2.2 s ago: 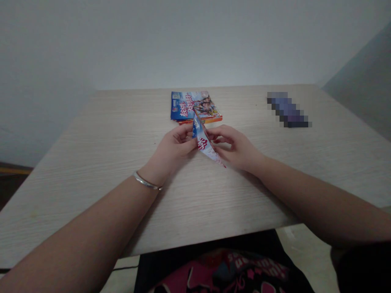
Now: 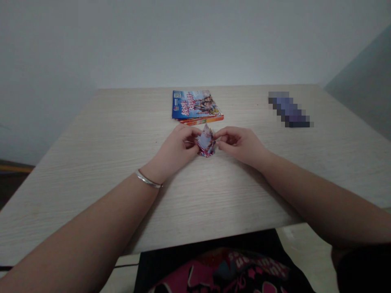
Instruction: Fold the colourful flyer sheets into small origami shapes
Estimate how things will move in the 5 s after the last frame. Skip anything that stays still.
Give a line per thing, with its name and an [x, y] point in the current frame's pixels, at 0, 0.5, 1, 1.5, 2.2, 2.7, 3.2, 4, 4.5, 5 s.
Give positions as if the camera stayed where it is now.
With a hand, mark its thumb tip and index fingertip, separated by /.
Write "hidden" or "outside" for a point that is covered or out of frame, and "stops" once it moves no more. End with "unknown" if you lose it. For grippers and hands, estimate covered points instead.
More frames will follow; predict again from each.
folded colourful flyer: [206, 142] [209, 146] [210, 147] [209, 148] [214, 147] [212, 149] [209, 145] [207, 132] stops
left hand: [203, 148]/[205, 141] [208, 156]/[210, 152] [206, 152]/[204, 156] [203, 151]/[201, 159] [204, 151]/[206, 153] [202, 148]/[201, 141] [196, 143]/[199, 137] [202, 137]/[193, 113] [204, 138]/[205, 135] [204, 137]/[203, 136]
right hand: [215, 146]/[211, 142] [213, 154]/[213, 151] [212, 154]/[219, 155] [212, 150]/[221, 155] [218, 141]/[220, 148] [214, 147]/[218, 147] [215, 140]/[214, 135] [212, 144]/[215, 138] stops

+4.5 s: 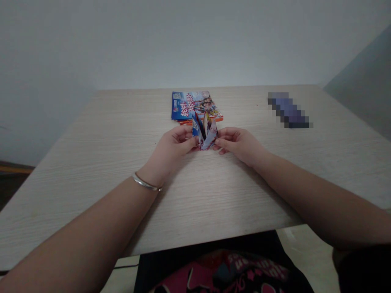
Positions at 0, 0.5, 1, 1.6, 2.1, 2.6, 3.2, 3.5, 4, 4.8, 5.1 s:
folded colourful flyer: [205, 133] [206, 131] [201, 136] [203, 136] [207, 136] [208, 136] [213, 125] [212, 126] [207, 134] [209, 135] [208, 137]
left hand: [203, 139]/[204, 136] [204, 138]/[203, 137] [200, 140]/[199, 123] [205, 145]/[202, 131] [204, 144]/[204, 139] [205, 143]/[207, 140] [189, 129]/[186, 128] [197, 133]/[186, 126] [202, 137]/[204, 139] [210, 145]/[203, 138] [212, 148]/[209, 139]
right hand: [210, 144]/[211, 141] [211, 143]/[213, 141] [214, 144]/[214, 139] [215, 146]/[212, 142] [211, 144]/[214, 144] [211, 145]/[214, 146] [221, 127]/[226, 126] [222, 128]/[225, 128] [207, 145]/[209, 141] [205, 145]/[214, 143] [207, 145]/[217, 139]

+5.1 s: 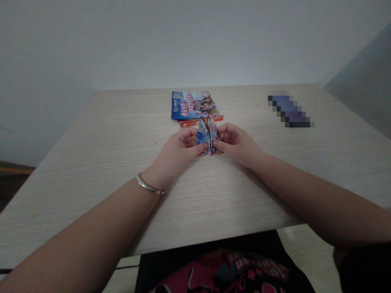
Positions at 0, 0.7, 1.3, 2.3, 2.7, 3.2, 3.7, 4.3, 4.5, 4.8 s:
folded colourful flyer: [209, 138] [204, 133] [207, 137] [207, 129] [207, 129] [208, 131] [209, 144] [208, 149] stops
left hand: [213, 148]/[210, 139] [210, 144]/[211, 129] [212, 145]/[215, 144] [212, 146]/[211, 141] [213, 148]/[216, 150] [212, 150]/[214, 153] [209, 143]/[207, 150] [207, 141]/[203, 141] [208, 142]/[203, 140] [209, 142]/[207, 139]
right hand: [208, 145]/[218, 139] [215, 139]/[217, 137] [209, 144]/[216, 144] [207, 148]/[211, 138] [207, 152]/[208, 144] [207, 153]/[210, 143] [207, 148]/[209, 146] [209, 140]/[215, 141] stops

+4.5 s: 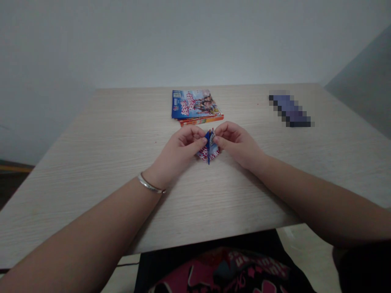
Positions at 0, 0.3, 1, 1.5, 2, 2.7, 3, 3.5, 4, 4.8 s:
folded colourful flyer: [209, 147] [209, 147] [212, 152] [212, 154] [210, 155] [212, 151] [214, 161] [214, 155] [212, 152] [211, 149]
left hand: [209, 141]/[204, 139] [209, 142]/[207, 139] [212, 146]/[208, 144] [212, 143]/[207, 147] [208, 136]/[204, 145] [210, 138]/[205, 145] [209, 145]/[202, 152] [210, 141]/[205, 147] [208, 139]/[202, 148] [209, 139]/[205, 144]
right hand: [210, 140]/[216, 138] [211, 142]/[215, 139] [210, 143]/[215, 144] [211, 141]/[215, 142] [208, 143]/[212, 142] [210, 139]/[213, 135] [206, 147]/[210, 144] [209, 141]/[212, 138] [208, 142]/[214, 142] [207, 144]/[210, 140]

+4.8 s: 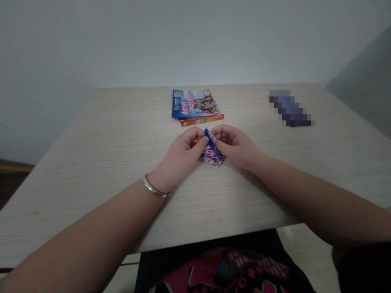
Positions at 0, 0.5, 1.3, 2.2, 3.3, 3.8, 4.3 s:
folded colourful flyer: [213, 150] [211, 140] [210, 141] [211, 148] stops
left hand: [210, 140]/[206, 145] [211, 151]/[208, 145] [209, 140]/[210, 142] [210, 142]/[211, 144] [207, 148]/[206, 129] [207, 152]/[208, 152] [209, 154]/[207, 154]
right hand: [208, 144]/[211, 141] [209, 150]/[212, 140] [207, 144]/[215, 144] [209, 143]/[214, 140] [211, 145]/[218, 137] [214, 147]/[215, 146] [211, 160]/[214, 143]

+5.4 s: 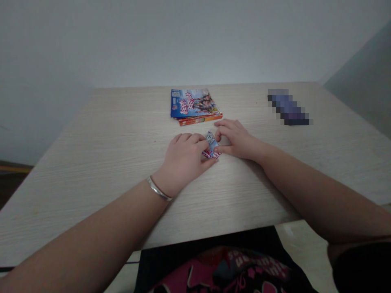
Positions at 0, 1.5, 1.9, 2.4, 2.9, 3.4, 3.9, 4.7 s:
folded colourful flyer: [211, 146] [210, 137] [210, 138] [209, 139] [212, 139] [212, 140] [211, 143] [211, 144]
left hand: [216, 160]/[207, 152] [211, 159]/[212, 140] [213, 161]/[214, 142] [211, 160]/[213, 142] [211, 157]/[215, 144] [211, 151]/[209, 153] [202, 147]/[205, 146] [206, 148]/[208, 146]
right hand: [214, 149]/[217, 142] [214, 151]/[214, 128] [224, 149]/[223, 127] [223, 150]/[216, 131] [222, 144]/[214, 134] [216, 145]/[216, 142] [215, 147]/[213, 144] [215, 147]/[211, 146]

